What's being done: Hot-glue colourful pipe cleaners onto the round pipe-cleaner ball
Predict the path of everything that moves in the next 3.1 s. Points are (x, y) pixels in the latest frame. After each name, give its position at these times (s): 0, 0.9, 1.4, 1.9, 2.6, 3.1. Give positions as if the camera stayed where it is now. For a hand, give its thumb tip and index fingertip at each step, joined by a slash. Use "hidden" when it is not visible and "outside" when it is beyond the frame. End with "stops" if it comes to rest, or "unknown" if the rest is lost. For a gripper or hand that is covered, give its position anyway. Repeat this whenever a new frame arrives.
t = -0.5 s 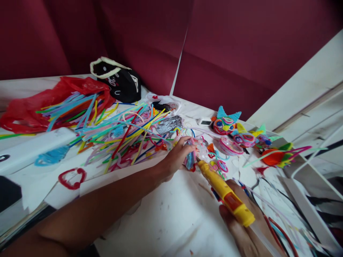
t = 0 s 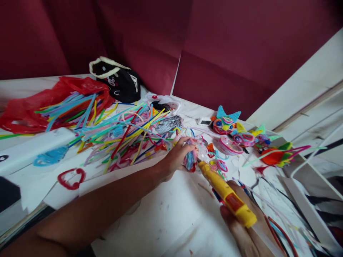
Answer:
yellow hot glue gun: (227, 194) (227, 187) (228, 196) (227, 195) (226, 194) (228, 184)
right hand: (228, 219)/(227, 190) (227, 207)/(224, 183) (224, 211)/(222, 192) (228, 217)/(227, 188) (226, 216)/(227, 187) (226, 200)/(225, 180)

